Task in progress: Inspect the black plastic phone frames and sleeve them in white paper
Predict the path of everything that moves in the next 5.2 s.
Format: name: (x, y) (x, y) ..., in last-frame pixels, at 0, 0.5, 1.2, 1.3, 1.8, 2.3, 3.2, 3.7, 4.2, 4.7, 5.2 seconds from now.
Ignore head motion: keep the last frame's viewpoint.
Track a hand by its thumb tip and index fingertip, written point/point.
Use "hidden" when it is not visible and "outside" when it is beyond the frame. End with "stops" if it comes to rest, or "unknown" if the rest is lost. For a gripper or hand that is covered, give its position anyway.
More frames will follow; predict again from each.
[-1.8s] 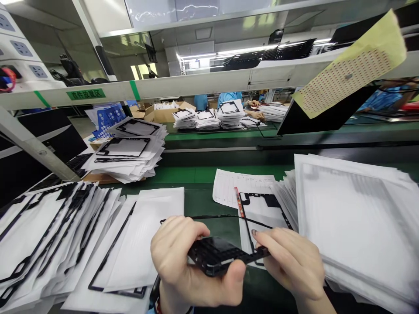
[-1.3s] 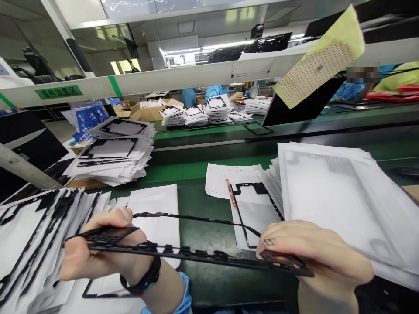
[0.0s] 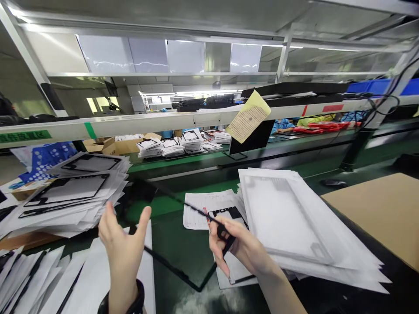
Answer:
black plastic frame: (180, 229) (195, 216) (168, 235) (163, 235) (117, 240) (126, 243) (190, 204) (198, 214) (204, 224) (193, 225) (193, 237)
left hand: (146, 206)/(111, 200) (161, 216)/(146, 227) (146, 242)/(133, 255) (145, 240)/(135, 252) (144, 252)/(156, 247) (170, 256)/(186, 260) (157, 235)/(163, 220) (168, 252)/(164, 238) (175, 270)/(169, 247) (167, 287)/(160, 269) (160, 307)/(154, 286)
right hand: (224, 223)/(217, 241) (257, 237)/(230, 207) (276, 257)/(235, 211) (274, 249)/(236, 209) (234, 207)/(208, 208) (216, 209)/(199, 216) (243, 251)/(226, 233) (233, 249)/(219, 240) (242, 265)/(225, 246) (232, 269)/(217, 261) (234, 291)/(219, 280)

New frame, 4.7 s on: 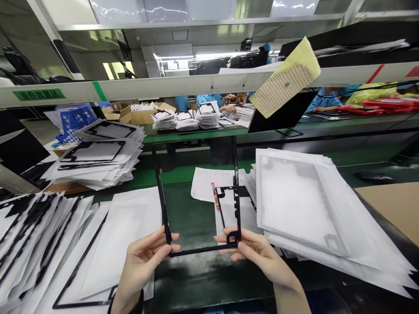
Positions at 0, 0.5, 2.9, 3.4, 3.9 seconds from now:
black plastic frame: (198, 196) (196, 207) (116, 235) (93, 247) (93, 247)
black plastic frame: (296, 201) (296, 201) hidden (207, 204) (216, 219)
white paper sleeve: (296, 201) (296, 201) hidden (206, 206) (163, 224)
left hand: (171, 242)/(167, 226) (164, 256)/(160, 239) (82, 260)/(86, 254) (177, 230)/(183, 218) (129, 240)/(130, 241)
right hand: (234, 239)/(219, 230) (233, 257)/(219, 245) unknown

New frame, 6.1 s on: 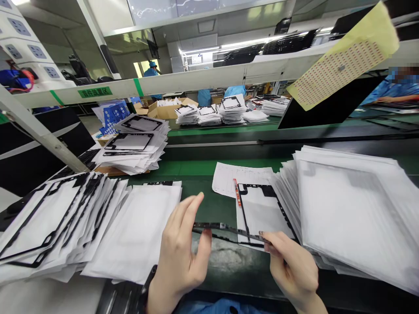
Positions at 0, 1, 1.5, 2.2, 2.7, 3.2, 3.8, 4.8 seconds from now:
black plastic frame: (232, 235) (214, 233) (204, 250) (194, 246) (221, 207) (241, 218) (245, 224) (202, 223)
left hand: (201, 227)/(205, 198) (168, 227)/(170, 232) (121, 224)/(153, 226) (125, 220)/(151, 223) (200, 211)/(195, 216) (184, 219)/(179, 224) (187, 231)/(190, 239) (231, 238)/(243, 233)
right hand: (273, 239)/(258, 235) (272, 238)/(266, 238) (293, 297)/(278, 272) (274, 294)/(249, 292) (263, 195)/(261, 212) (326, 256)/(282, 215) (323, 246)/(269, 215) (250, 199)/(229, 205)

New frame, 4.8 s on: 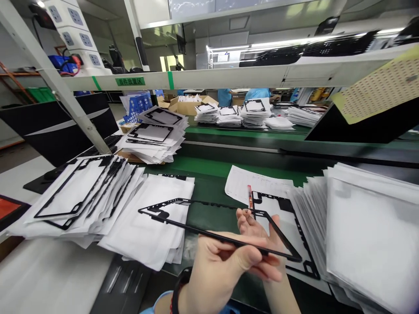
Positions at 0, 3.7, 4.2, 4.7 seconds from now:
black plastic frame: (376, 240) (257, 241) (267, 251) (268, 248)
white paper sleeve: (376, 240) (163, 217) (146, 220) (141, 221)
left hand: (261, 248)/(272, 246) (155, 203)/(154, 207) (144, 193)/(142, 188) (212, 229)/(222, 194)
right hand: (272, 211)/(246, 212) (290, 241)/(273, 252) (310, 251)/(293, 264) (299, 250)/(284, 263)

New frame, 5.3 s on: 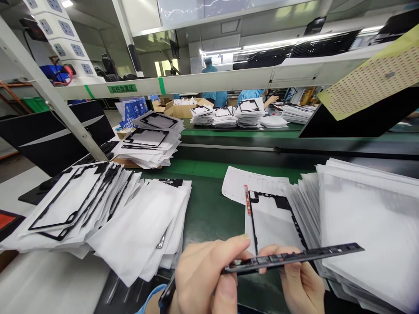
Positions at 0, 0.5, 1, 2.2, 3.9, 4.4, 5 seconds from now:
black plastic frame: (288, 260) (269, 242) (243, 242) (235, 279) (242, 260) (278, 200) (287, 248)
left hand: (230, 270)/(252, 239) (225, 253)/(243, 228) (220, 229)/(228, 202) (276, 285)/(235, 278) unknown
right hand: (290, 258)/(273, 265) (274, 250)/(261, 257) unknown

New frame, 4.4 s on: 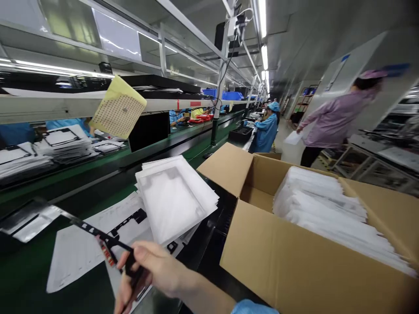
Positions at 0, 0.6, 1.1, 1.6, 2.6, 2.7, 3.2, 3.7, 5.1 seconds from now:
black plastic frame: (65, 253) outside outside outside hidden hidden hidden outside outside
right hand: (134, 245)/(121, 268) outside/(107, 281) outside/(97, 290) unknown

